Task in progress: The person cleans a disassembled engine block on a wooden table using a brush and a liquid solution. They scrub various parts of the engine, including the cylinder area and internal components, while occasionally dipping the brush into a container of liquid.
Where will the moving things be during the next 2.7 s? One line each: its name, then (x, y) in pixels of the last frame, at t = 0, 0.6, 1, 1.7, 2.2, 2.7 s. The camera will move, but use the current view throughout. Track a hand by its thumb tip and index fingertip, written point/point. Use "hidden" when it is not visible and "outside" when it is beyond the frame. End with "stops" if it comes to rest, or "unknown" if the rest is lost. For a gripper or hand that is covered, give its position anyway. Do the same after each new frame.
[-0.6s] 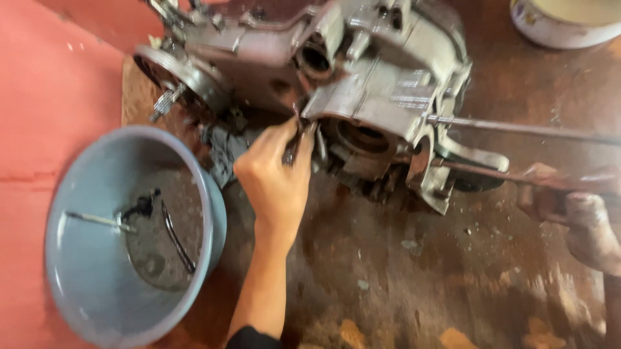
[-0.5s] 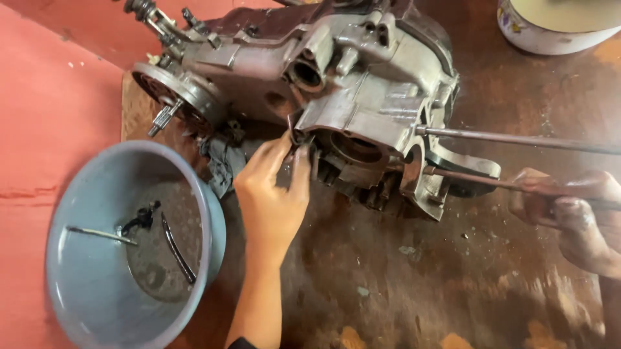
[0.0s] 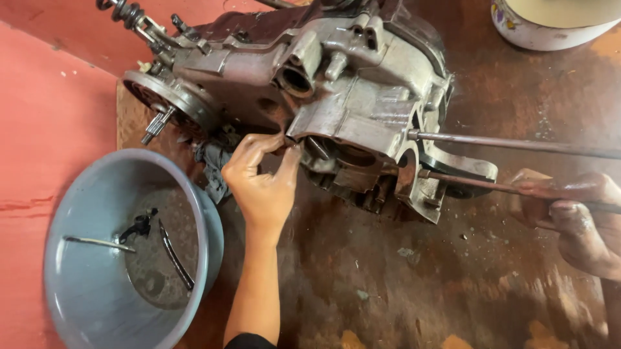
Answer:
left hand: (292, 145)/(280, 137) (297, 141)/(288, 132) (293, 145)/(282, 136) (292, 151)/(280, 135) (285, 161)/(275, 127) (297, 148)/(286, 137)
right hand: (561, 206)/(520, 183) (569, 206)/(523, 183) (574, 196)/(530, 179) (564, 207)/(526, 185) (561, 205)/(514, 184) (567, 205)/(526, 184)

